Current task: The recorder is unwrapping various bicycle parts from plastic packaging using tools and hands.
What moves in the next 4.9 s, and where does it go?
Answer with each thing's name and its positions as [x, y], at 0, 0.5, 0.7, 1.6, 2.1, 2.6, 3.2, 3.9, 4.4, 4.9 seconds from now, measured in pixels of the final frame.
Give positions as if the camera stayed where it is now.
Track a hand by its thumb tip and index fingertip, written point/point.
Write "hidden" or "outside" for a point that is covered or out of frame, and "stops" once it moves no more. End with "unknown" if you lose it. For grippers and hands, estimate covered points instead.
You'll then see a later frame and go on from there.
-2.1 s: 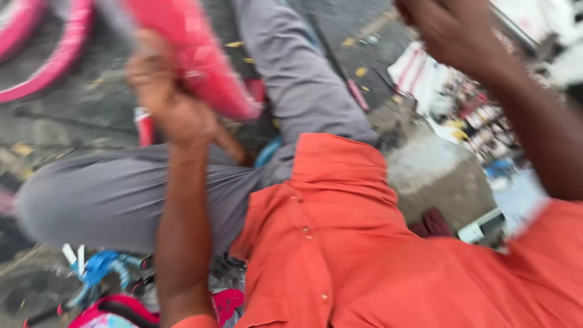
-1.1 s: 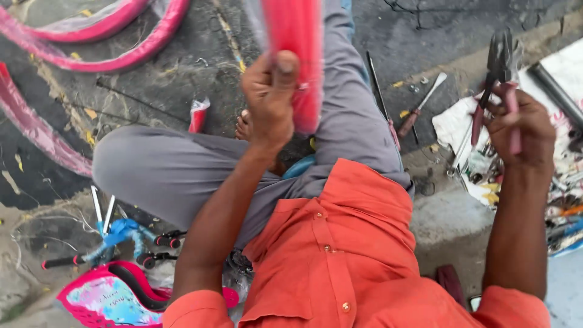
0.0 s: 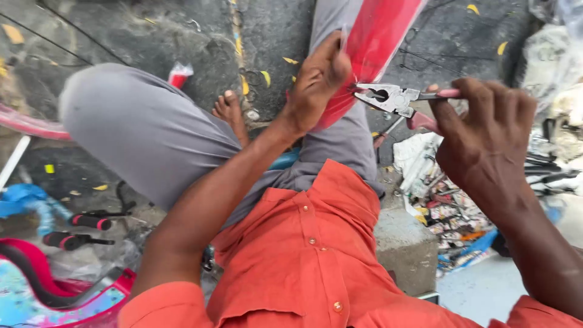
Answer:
red mudguard in plastic wrap: [375, 44] [364, 91] [360, 83] [392, 64] [396, 72] [389, 65] [382, 56] [334, 66] [363, 81] [344, 79]
pink-handled pliers: [407, 102] [459, 103] [459, 87] [461, 83] [463, 97] [453, 90] outside [478, 120] stops
small silver bolt: [380, 106] [380, 106] [380, 106] [380, 106] [380, 106] [380, 106] [380, 106] [380, 106] [349, 122] [312, 142]
left hand: [346, 62]/[349, 67] [362, 103]/[362, 78] [362, 94]/[361, 67] [395, 89]/[398, 60] [391, 96]/[391, 70] [387, 94]/[392, 66] [373, 106]/[358, 102] [341, 90]/[331, 80] [360, 134]/[353, 92] [352, 134]/[354, 124]
right hand: [444, 113]/[443, 98] [517, 118]/[526, 81] [486, 109]/[532, 67] [461, 96]/[472, 87] [461, 106]/[471, 91] [455, 102]/[465, 102] [487, 24]/[486, 13] [413, 119]/[426, 115] [400, 106]/[401, 103] [357, 134]/[354, 128]

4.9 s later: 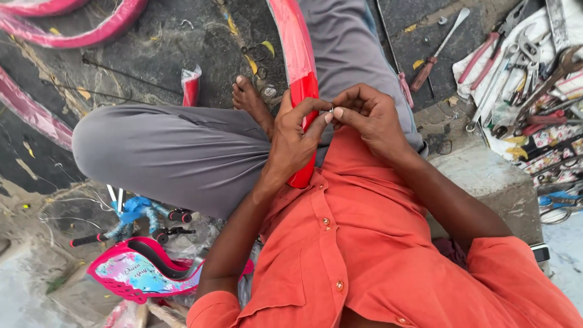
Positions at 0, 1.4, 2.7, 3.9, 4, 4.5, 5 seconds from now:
red mudguard in plastic wrap: [298, 59] [299, 69] [300, 71] [279, 67] [277, 67] [275, 66] [270, 66]
left hand: [328, 116]/[327, 104] [325, 115]/[324, 107] [326, 117]/[324, 109] [304, 112]/[307, 110] [304, 111]/[306, 110] [303, 111]/[307, 107] [294, 109]/[301, 108]
right hand: [339, 111]/[337, 104] [339, 108]/[336, 117] [338, 114]/[335, 111] [307, 135]/[306, 129] [306, 133]/[306, 128] [304, 128]/[307, 123] [300, 110]/[295, 97]

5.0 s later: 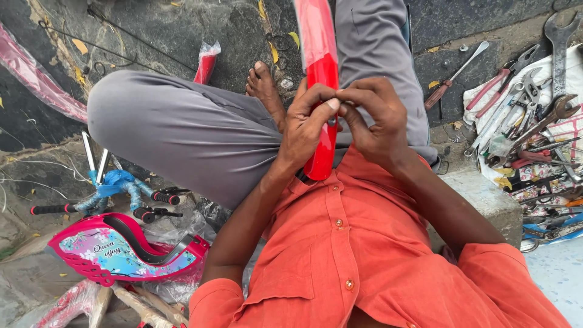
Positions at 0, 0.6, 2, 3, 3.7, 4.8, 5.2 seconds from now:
red mudguard in plastic wrap: [320, 55] [319, 52] outside [99, 65] outside [358, 21] [351, 18]
black wire mudguard stay: hidden hidden outside outside outside [476, 64] [473, 66]
small silver bolt: hidden [322, 126] outside [91, 57] [249, 66] [337, 103] [336, 104]
left hand: [335, 103]/[340, 103] [322, 94]/[314, 53] [166, 2]/outside [136, 89]/[148, 74] [270, 89]/[247, 50] [345, 119]/[340, 100] [344, 120]/[339, 100]
right hand: [341, 105]/[343, 90] [374, 47]/[349, 47] outside outside outside [484, 96]/[546, 73] [470, 74]/[541, 55]

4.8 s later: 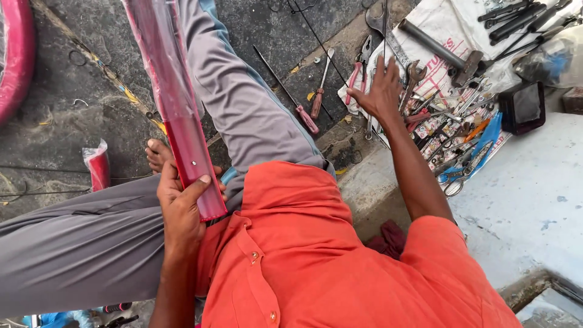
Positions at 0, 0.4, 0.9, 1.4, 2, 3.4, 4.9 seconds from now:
red mudguard in plastic wrap: [173, 91] [165, 91] [180, 101] [258, 104] [256, 110] [259, 99] [259, 105]
black wire mudguard stay: [339, 66] [341, 67] [399, 68] [346, 100] [339, 110] [322, 143] [335, 156]
small silver bolt: [193, 163] [192, 165] [196, 161] [253, 154] hidden [254, 155] [249, 164]
left hand: [207, 174]/[197, 159] [206, 176]/[194, 160] [209, 172]/[199, 156] [256, 170]/[253, 154] [240, 154]/[252, 155] [249, 162]/[249, 157] [250, 169]/[248, 167]
right hand: [347, 92]/[381, 59] [332, 78]/[376, 44] [402, 50]/[403, 22] [274, 148]/[296, 99] [269, 154]/[282, 104] [251, 206]/[276, 133] [270, 149]/[267, 140]

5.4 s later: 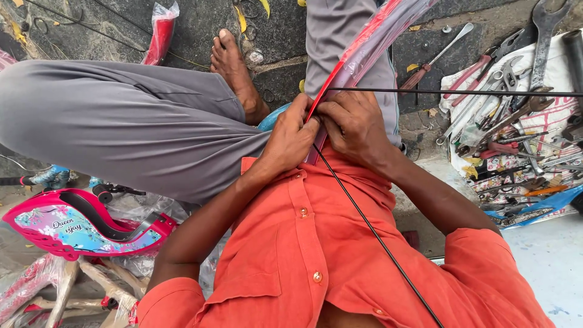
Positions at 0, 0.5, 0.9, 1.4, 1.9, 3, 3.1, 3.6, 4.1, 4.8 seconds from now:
red mudguard in plastic wrap: [360, 53] [362, 53] [363, 51] [363, 50] [363, 51] [339, 55] [342, 53] [342, 57] [342, 62] [328, 73]
black wire mudguard stay: [392, 137] [391, 137] [392, 136] [393, 135] [409, 138] [359, 104] [372, 96] [349, 84] [371, 91] [378, 86]
left hand: [315, 120]/[315, 112] [314, 121]/[314, 112] [314, 121]/[315, 111] [315, 120]/[315, 113] [314, 121]/[314, 114] [294, 95]/[320, 98] [291, 93]/[320, 98] [275, 94]/[313, 99] [275, 91]/[308, 113] [308, 98]/[317, 114]
right hand: [324, 118]/[320, 107] [323, 118]/[323, 106] [334, 120]/[325, 105] [322, 117]/[326, 106] [321, 121]/[320, 108] [335, 151]/[321, 81] [343, 144]/[315, 84] [332, 136]/[294, 103] [321, 135]/[302, 126] [323, 136]/[298, 127]

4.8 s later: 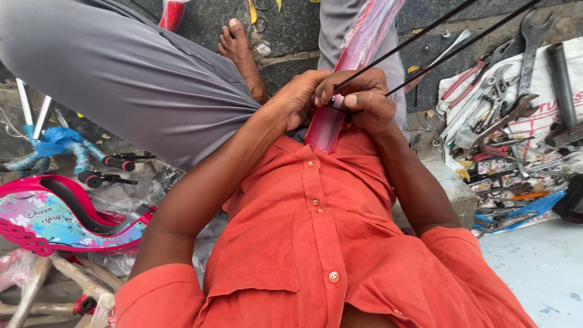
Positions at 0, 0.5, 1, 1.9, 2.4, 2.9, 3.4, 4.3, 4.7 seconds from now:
red mudguard in plastic wrap: [363, 44] [357, 43] [355, 38] [321, 58] [316, 42] outside outside outside outside
black wire mudguard stay: [419, 53] [424, 48] [380, 38] [343, 62] [331, 102] [316, 25] outside outside outside
long pink-handled screwdriver: hidden hidden hidden hidden hidden [413, 91] [358, 138] [374, 153] [370, 150]
left hand: [335, 73]/[341, 91] [343, 87]/[333, 97] [296, 113]/[299, 101] [322, 157]/[325, 152] [326, 157]/[328, 140] [332, 60]/[324, 58] [296, 32]/[275, 32] [293, 42]/[286, 29] [293, 37]/[281, 27]
right hand: [356, 104]/[328, 96] [356, 102]/[326, 95] [354, 80]/[315, 84] [346, 89]/[308, 110] [353, 64]/[302, 54] [403, 78]/[410, 77] [391, 185]/[405, 160] [397, 195]/[411, 178] [394, 191]/[411, 177]

